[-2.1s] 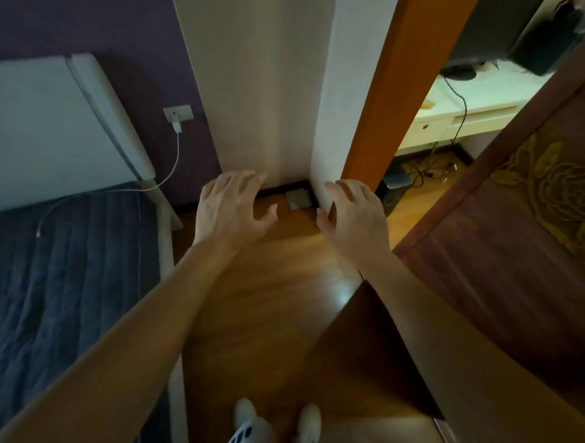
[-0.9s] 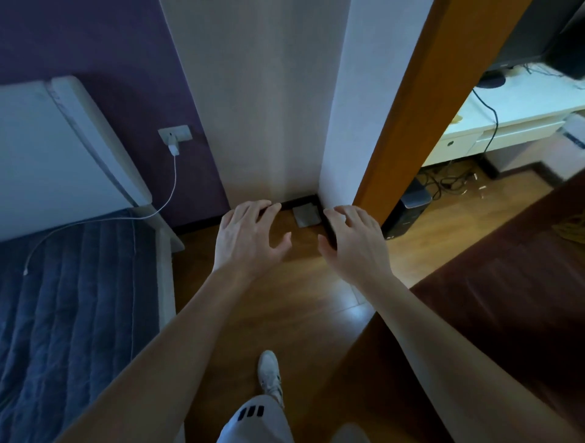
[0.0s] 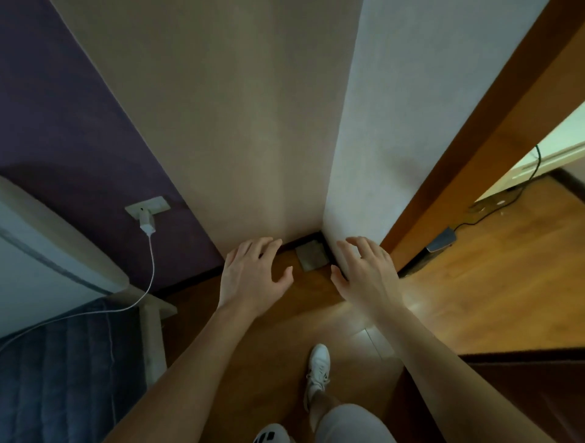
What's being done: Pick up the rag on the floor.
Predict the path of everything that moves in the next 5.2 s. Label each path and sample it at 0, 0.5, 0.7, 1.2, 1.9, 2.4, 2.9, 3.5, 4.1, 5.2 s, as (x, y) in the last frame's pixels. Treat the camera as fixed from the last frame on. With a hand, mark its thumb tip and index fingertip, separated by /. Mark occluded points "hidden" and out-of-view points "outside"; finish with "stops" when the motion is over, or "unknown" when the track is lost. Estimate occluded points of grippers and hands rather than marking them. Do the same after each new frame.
gray cloth rag: (312, 255) (312, 255) (312, 255) (312, 255) (311, 256) (310, 264) (307, 285) (303, 290) (307, 295) (309, 291)
left hand: (289, 266)/(277, 240) (294, 213)/(284, 201) (288, 217)/(279, 207) (296, 255)/(292, 245) (306, 274)/(304, 265) (303, 281)/(304, 270) (294, 295)/(296, 291) (293, 283)/(293, 285) (297, 294)/(302, 290) (299, 303)/(306, 292)
right hand: (335, 268)/(342, 246) (325, 218)/(329, 202) (320, 225)/(325, 210) (310, 264)/(313, 251) (313, 279)/(316, 269) (309, 284)/(312, 274) (305, 307)/(306, 295) (313, 294)/(317, 290) (318, 288)/(322, 288) (310, 300)/(310, 294)

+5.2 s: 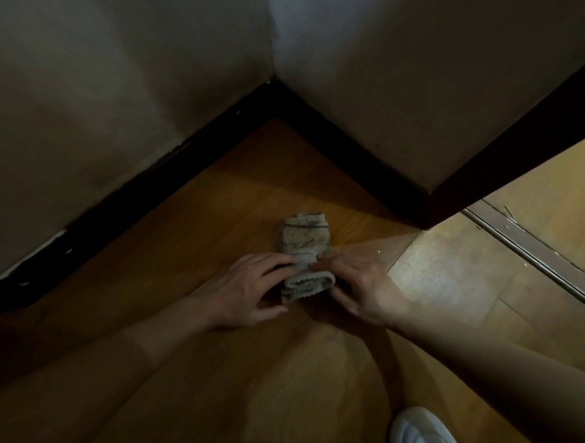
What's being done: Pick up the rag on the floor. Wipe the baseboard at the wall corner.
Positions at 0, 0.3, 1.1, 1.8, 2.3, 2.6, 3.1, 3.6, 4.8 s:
gray cloth rag: (305, 258) (305, 260) (300, 269) (208, 206) (126, 256) (29, 295) (48, 289) (50, 286) (106, 242)
left hand: (288, 307)/(298, 264) (295, 269)/(289, 264) (289, 267)/(280, 234) (147, 320)/(168, 279) (109, 371)/(107, 327) (101, 399)/(79, 345) (115, 387)/(84, 345) (121, 374)/(100, 340) (148, 342)/(126, 305)
right hand: (324, 285)/(315, 266) (323, 251)/(324, 244) (294, 260)/(306, 253) (188, 198)/(200, 197) (115, 258)/(136, 252) (14, 304)/(20, 285) (32, 291)/(55, 277) (34, 286)/(57, 271) (97, 241)/(114, 231)

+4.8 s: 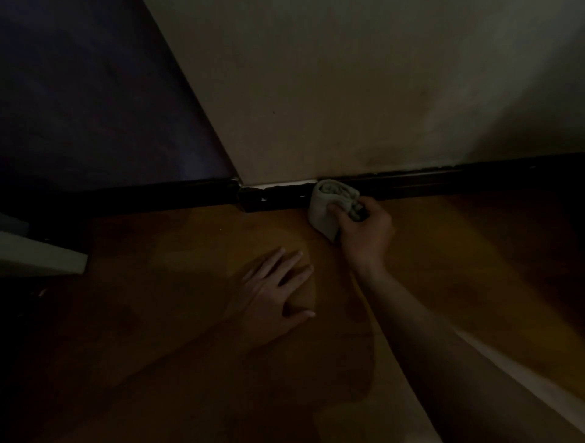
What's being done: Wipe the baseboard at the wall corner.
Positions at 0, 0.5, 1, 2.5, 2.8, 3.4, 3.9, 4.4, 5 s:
gray cloth rag: (332, 207) (325, 210) (365, 205) (368, 207) (431, 201) (391, 204) (341, 209) (428, 201) (444, 198)
left hand: (312, 311)/(310, 265) (315, 308)/(309, 270) (326, 298)/(321, 259) (340, 294)/(331, 259) (343, 294)/(333, 255) (344, 292)/(333, 257) (346, 294)/(330, 264) (377, 298)/(367, 261) (378, 297)/(367, 259)
right hand: (333, 204)/(345, 203) (326, 205)/(339, 205) (366, 202)/(375, 204) (365, 198)/(376, 199) (435, 192)/(445, 199) (392, 199)/(407, 209) (338, 203)/(351, 212) (432, 194)/(439, 198) (449, 190)/(458, 193)

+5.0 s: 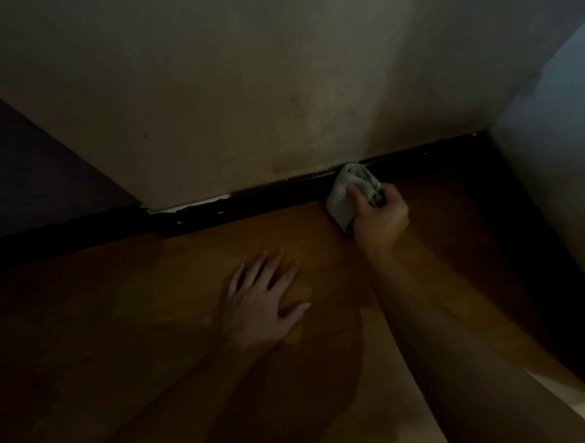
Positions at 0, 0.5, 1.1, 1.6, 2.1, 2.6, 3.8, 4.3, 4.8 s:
gray cloth rag: (353, 195) (382, 187) (386, 187) (350, 195) (392, 186) (399, 184) stops
left hand: (307, 302)/(295, 265) (307, 301)/(296, 265) (311, 298)/(300, 262) (311, 301)/(300, 267) (344, 287)/(342, 240) (356, 285)/(351, 243) (358, 284)/(352, 244) (358, 285)/(352, 243) (363, 282)/(354, 243)
right hand: (354, 186)/(365, 188) (385, 178)/(395, 184) (389, 179)/(400, 188) (353, 189)/(365, 197) (399, 177)/(407, 179) (400, 176)/(410, 174) (402, 179)/(409, 175) (397, 178)/(410, 176) (409, 178)/(412, 182)

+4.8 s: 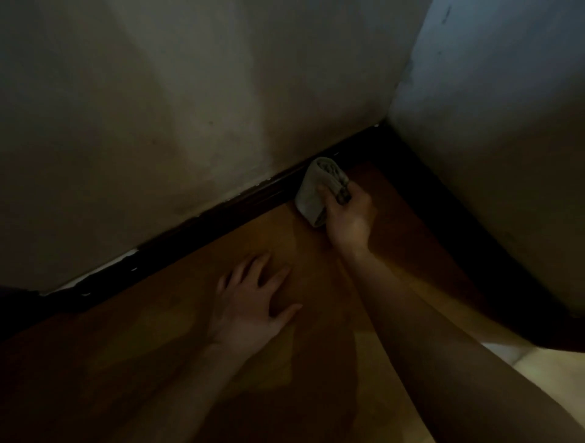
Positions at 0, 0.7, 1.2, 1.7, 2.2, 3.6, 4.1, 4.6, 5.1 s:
gray cloth rag: (320, 190) (367, 166) (362, 182) (380, 172) (395, 186) (417, 244) (399, 188) (413, 200) (411, 203)
left hand: (301, 305)/(289, 261) (304, 302)/(292, 260) (321, 289)/(319, 246) (315, 287)/(318, 253) (312, 287)/(316, 255) (316, 282)/(336, 253) (313, 280)/(337, 252) (314, 279)/(333, 253) (314, 278)/(332, 256)
right hand: (324, 183)/(330, 185) (368, 163)/(374, 166) (367, 180)/(372, 180) (382, 169)/(392, 174) (397, 180)/(402, 192) (422, 236)/(434, 244) (403, 182)/(408, 193) (427, 196)/(423, 207) (426, 196)/(425, 205)

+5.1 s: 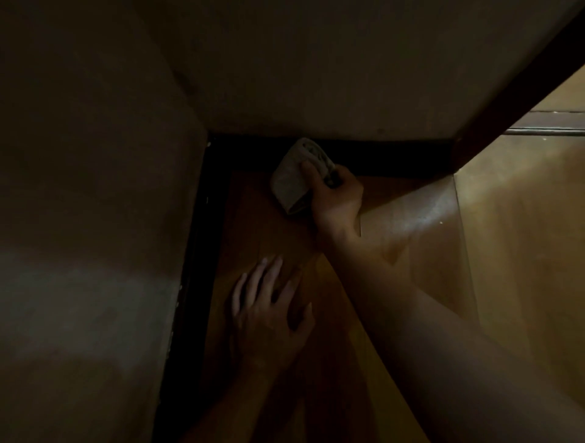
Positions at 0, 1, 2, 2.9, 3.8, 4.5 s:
gray cloth rag: (301, 175) (327, 178) (389, 181) (364, 179) (375, 177) (398, 175)
left hand: (304, 303)/(295, 271) (305, 306)/(295, 270) (317, 303)/(303, 266) (320, 305)/(306, 265) (328, 302)/(314, 263) (350, 301)/(343, 262)
right hand: (305, 160)/(312, 167) (332, 164)/(341, 171) (397, 164)/(404, 167) (375, 165)/(384, 169) (384, 159)/(390, 163) (406, 159)/(413, 164)

